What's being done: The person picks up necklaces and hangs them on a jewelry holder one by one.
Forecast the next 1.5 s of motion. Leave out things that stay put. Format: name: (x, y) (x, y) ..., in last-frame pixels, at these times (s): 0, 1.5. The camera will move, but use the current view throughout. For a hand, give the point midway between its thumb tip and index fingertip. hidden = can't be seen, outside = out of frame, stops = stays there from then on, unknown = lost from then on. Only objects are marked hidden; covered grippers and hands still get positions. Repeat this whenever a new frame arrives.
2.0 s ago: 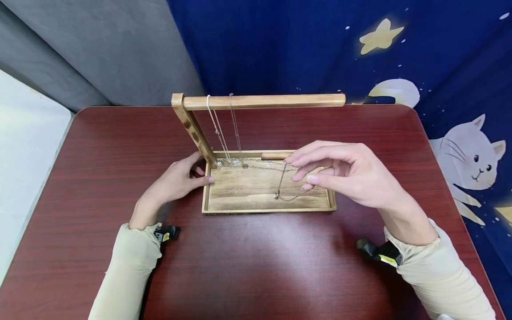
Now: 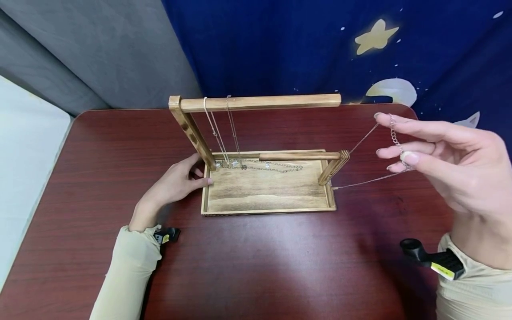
thin chain necklace with small pendant: (368, 156) (348, 125)
right hand: (401, 143) (363, 93)

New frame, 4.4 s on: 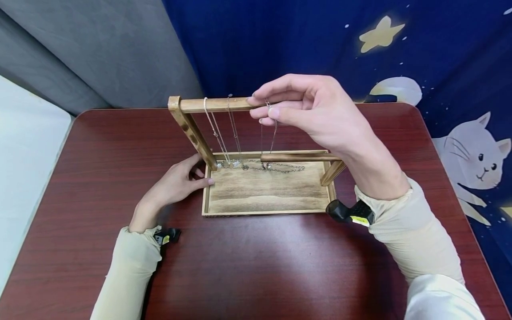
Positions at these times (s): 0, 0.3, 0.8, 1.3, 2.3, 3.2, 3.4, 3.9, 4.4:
thin chain necklace with small pendant: (267, 136) (264, 136) (257, 139) (259, 138) (254, 134) stops
right hand: (257, 104) (249, 106) (243, 112) (247, 120) (266, 130) (288, 145) (293, 150) (298, 166) (297, 174)

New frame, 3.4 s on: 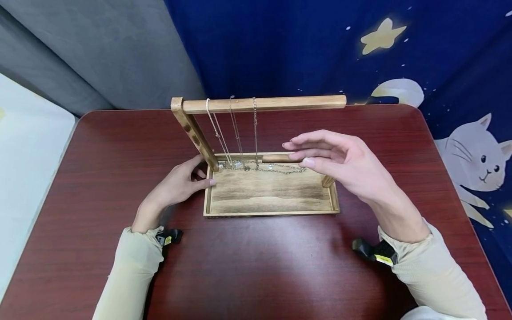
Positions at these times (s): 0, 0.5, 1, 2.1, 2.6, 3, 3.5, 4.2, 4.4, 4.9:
right hand: (294, 151) (299, 166) (299, 175) (291, 180) (286, 179) (283, 179) (281, 176) stops

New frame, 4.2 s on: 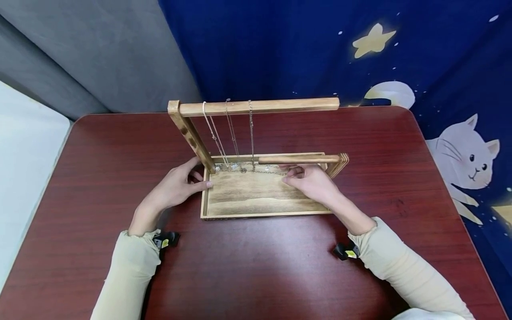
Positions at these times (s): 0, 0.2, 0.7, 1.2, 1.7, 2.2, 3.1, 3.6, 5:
thick silver chain necklace: (263, 170) (263, 170) (263, 170) (263, 170) (262, 171) (262, 172) (263, 173) (263, 176) (269, 182)

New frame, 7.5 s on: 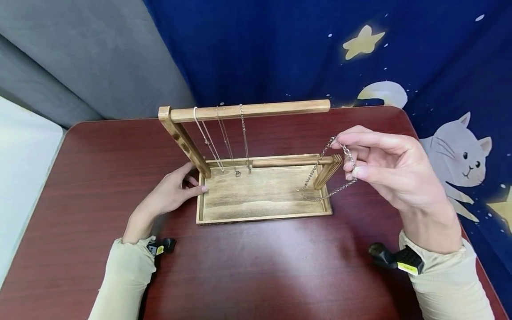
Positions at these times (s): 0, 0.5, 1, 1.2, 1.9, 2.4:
thick silver chain necklace: (330, 166) (363, 165) (374, 147) (370, 142) (350, 123) (332, 119)
right hand: (345, 157) (386, 147) (399, 123) (394, 114) (371, 93) (348, 86)

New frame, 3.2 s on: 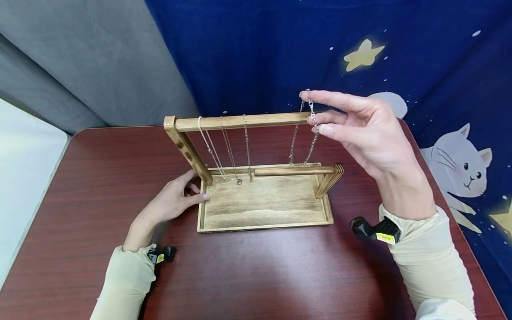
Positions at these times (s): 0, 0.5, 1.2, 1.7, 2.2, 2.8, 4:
thick silver chain necklace: (303, 132) (290, 137) (275, 142) stops
right hand: (312, 112) (296, 122) (277, 130) (279, 133) (282, 127) (282, 131) (294, 148)

